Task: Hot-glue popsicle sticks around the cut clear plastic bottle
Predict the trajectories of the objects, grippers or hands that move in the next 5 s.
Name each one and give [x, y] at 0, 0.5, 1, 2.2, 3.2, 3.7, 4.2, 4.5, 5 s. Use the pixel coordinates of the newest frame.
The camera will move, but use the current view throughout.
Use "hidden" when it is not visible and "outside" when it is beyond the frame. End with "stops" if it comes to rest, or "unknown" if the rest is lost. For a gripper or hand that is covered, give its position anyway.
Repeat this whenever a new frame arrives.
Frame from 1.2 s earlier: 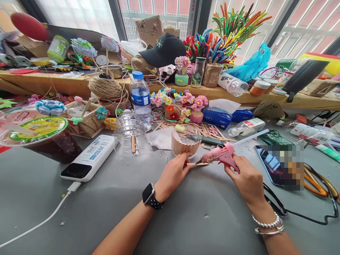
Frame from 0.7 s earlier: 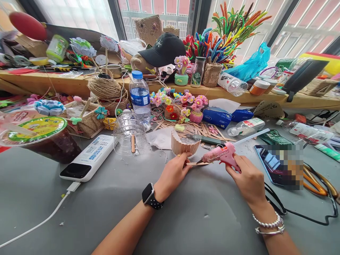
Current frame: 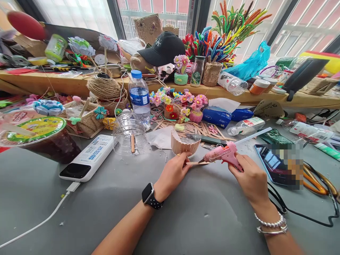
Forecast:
pink hot glue gun: [225, 154] [228, 153] [228, 152] [232, 152] [229, 152] [229, 152] [229, 152] [230, 152] [232, 152]

